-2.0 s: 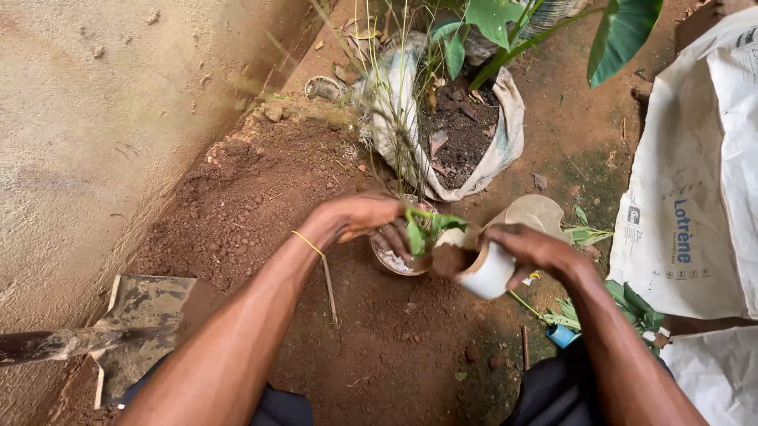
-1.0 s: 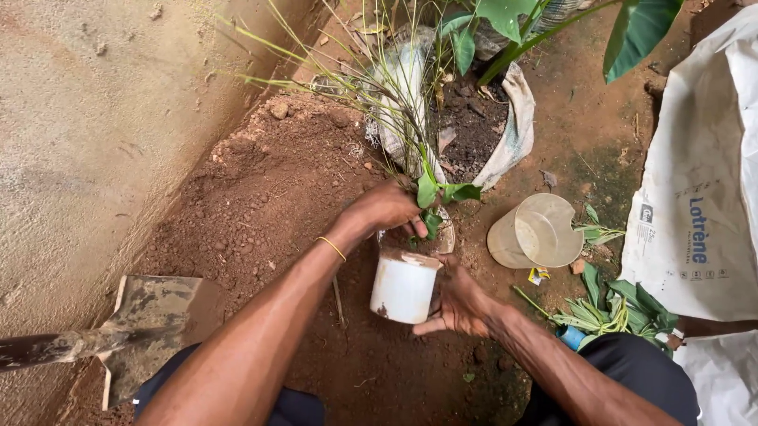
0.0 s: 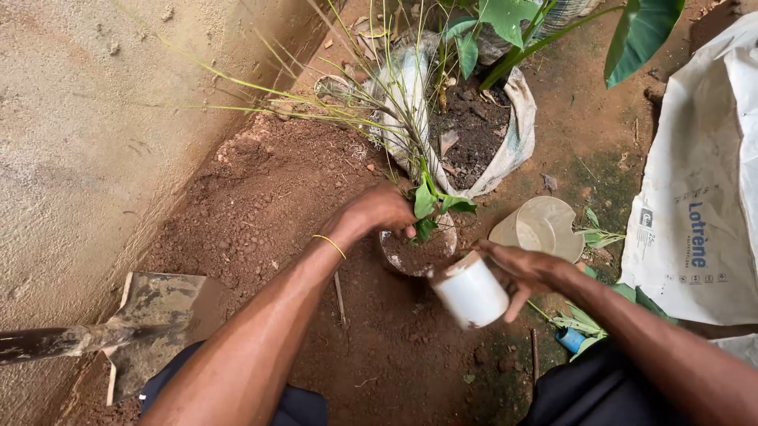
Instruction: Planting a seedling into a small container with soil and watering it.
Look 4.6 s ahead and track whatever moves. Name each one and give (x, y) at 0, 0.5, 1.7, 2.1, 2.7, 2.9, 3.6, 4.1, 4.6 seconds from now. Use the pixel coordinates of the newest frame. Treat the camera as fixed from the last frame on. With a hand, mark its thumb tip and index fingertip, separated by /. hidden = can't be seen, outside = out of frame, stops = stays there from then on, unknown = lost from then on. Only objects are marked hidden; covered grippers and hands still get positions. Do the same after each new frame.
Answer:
white plastic cup: (469, 291) (478, 241) (297, 235) (269, 195) (207, 233) (194, 237) (316, 324) (512, 245) (468, 205)
bunch of leafy seedling and grassy stalks: (428, 193) (428, 190) (418, 180) (419, 184) (434, 185) (430, 183) (413, 203) (410, 202) (400, 209)
left hand: (416, 235)/(405, 229) (417, 227)/(404, 233) (404, 213)/(391, 220) (408, 215)/(402, 221) (419, 219)/(412, 221) (416, 216)/(409, 220) (385, 226)/(386, 222) (386, 223)/(373, 225) (402, 232)/(405, 202)
right hand: (476, 232)/(467, 257) (456, 214)/(495, 229) (297, 254)/(314, 220) (273, 222)/(285, 174) (194, 238)/(231, 205) (183, 238)/(222, 213) (321, 299)/(326, 280) (509, 256)/(523, 225) (469, 218)/(501, 177)

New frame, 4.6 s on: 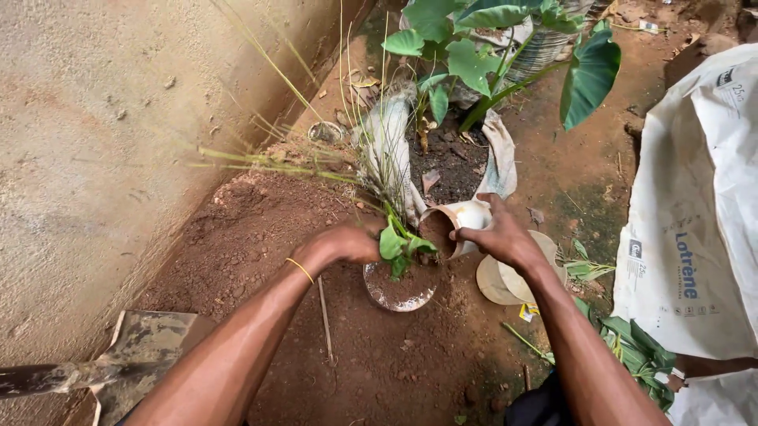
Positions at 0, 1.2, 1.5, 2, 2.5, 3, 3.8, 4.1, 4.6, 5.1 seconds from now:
white plastic cup: (456, 227) (444, 220) (459, 228) (488, 290) (436, 350) (372, 306) (425, 337) (458, 332) (441, 389) outside
bunch of leafy seedling and grassy stalks: (394, 233) (400, 243) (405, 243) (411, 241) (417, 237) (417, 241) (424, 243) (418, 245) (393, 275) (393, 275)
left hand: (396, 255)/(399, 227) (376, 252)/(398, 234) (385, 255)/(407, 235) (393, 274)/(407, 247) (398, 271)/(405, 243) (400, 266)/(408, 238) (393, 259)/(412, 233) (381, 266)/(395, 238) (436, 336)/(432, 329) outside
right hand: (457, 239)/(486, 201) (446, 248)/(477, 186) (459, 250)/(489, 191) (470, 263)/(491, 269) (443, 307)/(434, 317) (398, 294)/(350, 316) (437, 292)/(425, 304) (455, 304)/(482, 291) (510, 378)/(503, 358) outside

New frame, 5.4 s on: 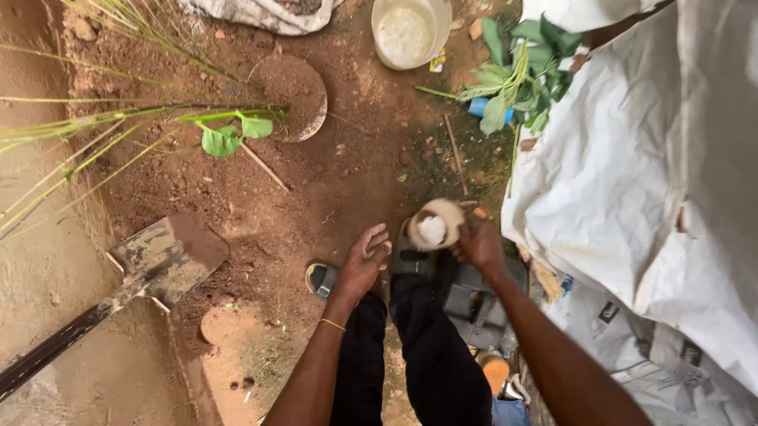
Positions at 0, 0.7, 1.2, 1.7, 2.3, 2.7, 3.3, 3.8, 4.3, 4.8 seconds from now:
white plastic cup: (436, 225) (500, 178) (489, 152) stops
small plastic pot of soil: (288, 98) (288, 98) (288, 98) (288, 98) (288, 98) (288, 98) (264, 59) (260, 67) (273, 73) (272, 72)
bunch of leafy seedling and grassy stalks: (227, 123) (227, 123) (227, 123) (227, 123) (227, 123) (227, 123) (236, 81) (219, 101) (222, 80) (220, 84)
left hand: (388, 244)/(382, 225) (350, 208)/(344, 193) (305, 207)/(306, 195) (234, 244)/(242, 236) (229, 182)/(241, 179) (257, 130)/(254, 128) (228, 101)/(247, 100) (216, 101)/(230, 95) (250, 95)/(239, 85) (257, 118)/(257, 108)
right hand: (461, 223)/(459, 219) (490, 190)/(485, 190) (398, 201)/(389, 206) (351, 191)/(344, 196) (332, 80)/(338, 97) (285, 24)/(292, 38) (283, 22)/(287, 36) (276, 35)/(280, 45) (313, 67)/(301, 70) (278, 26)/(277, 32)

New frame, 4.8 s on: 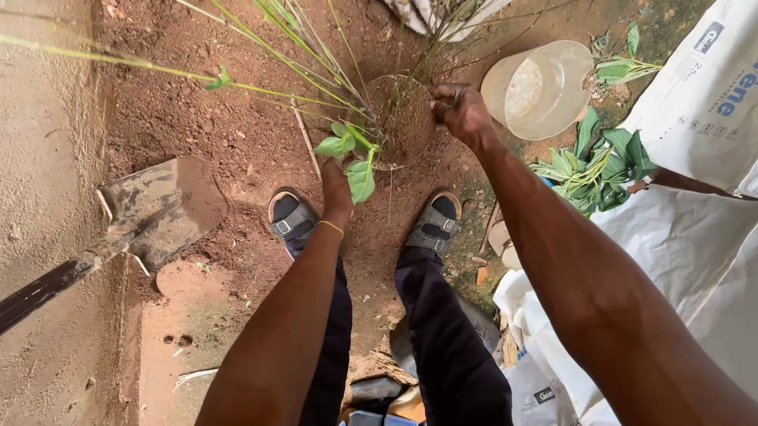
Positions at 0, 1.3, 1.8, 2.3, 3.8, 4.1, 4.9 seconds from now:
small plastic pot of soil: (394, 122) (400, 136) (405, 130) (407, 127) (405, 118) (410, 111) (406, 104)
bunch of leafy seedling and grassy stalks: (353, 142) (379, 110) (394, 94) (386, 85) (397, 40) (430, 53) (414, 38)
left hand: (350, 160)/(356, 148) (354, 143)/(357, 136) (360, 145)/(367, 129) (368, 148)/(361, 124) (372, 128)/(362, 116) (368, 118)/(370, 112) (365, 112)/(373, 111)
right hand: (436, 88)/(431, 93) (451, 129)/(437, 141) (451, 133)/(449, 126) (453, 126)/(449, 123) (455, 138)/(450, 139) (459, 125)/(454, 116) (458, 117)/(453, 129)

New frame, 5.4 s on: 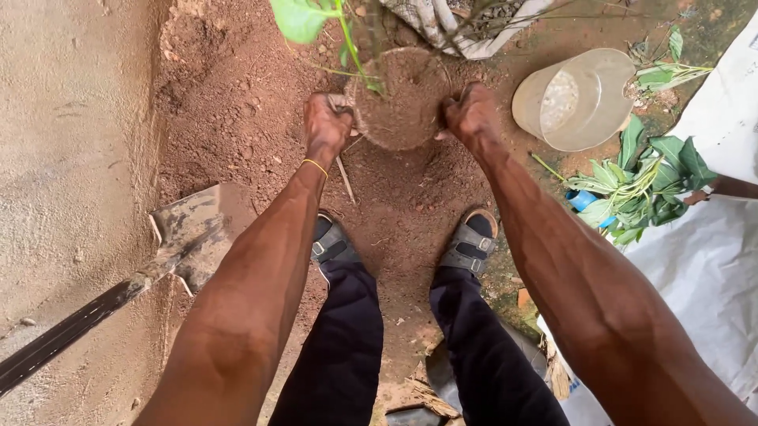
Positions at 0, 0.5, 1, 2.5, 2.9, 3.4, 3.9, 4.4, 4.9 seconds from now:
small plastic pot of soil: (400, 99) (395, 101) (398, 105) (397, 112) (399, 120) (398, 124) (406, 140) hidden hidden
bunch of leafy seedling and grassy stalks: (345, 26) (343, 34) (398, 41) (395, 44) (396, 49) (351, 55) outside hidden hidden
left hand: (342, 115)/(347, 112) (339, 111)/(344, 106) (345, 117)/(351, 110) (355, 121)/(352, 119) (360, 134)/(354, 127) (358, 146)/(350, 138) (333, 158)/(323, 137) unknown
right hand: (450, 104)/(444, 111) (450, 106)/(443, 108) (457, 119)/(448, 115) (445, 118)/(446, 125) (444, 128)/(441, 136) (447, 128)/(444, 130) (492, 154)/(486, 191) unknown

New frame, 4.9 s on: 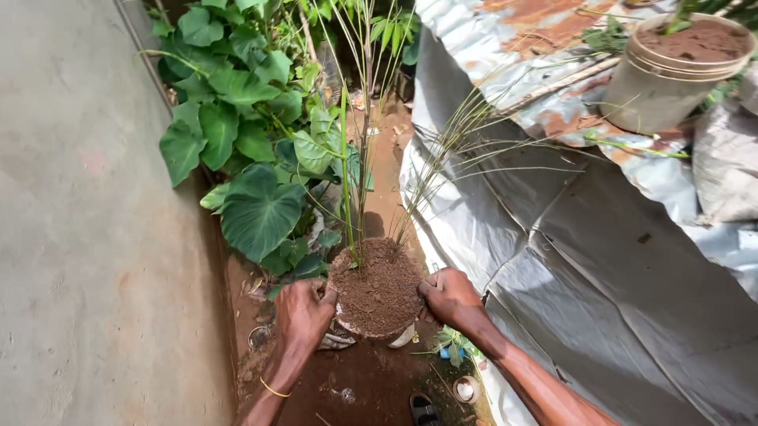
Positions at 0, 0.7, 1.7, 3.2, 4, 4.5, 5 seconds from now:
small plastic pot of soil: (377, 289) (711, 297) outside outside outside outside outside
bunch of leafy seedling and grassy stalks: (348, 160) outside outside outside outside outside outside
left hand: (321, 292)/(320, 282) (661, 252)/(632, 258) outside outside outside outside outside
right hand: (421, 284)/(424, 305) outside outside outside outside outside outside

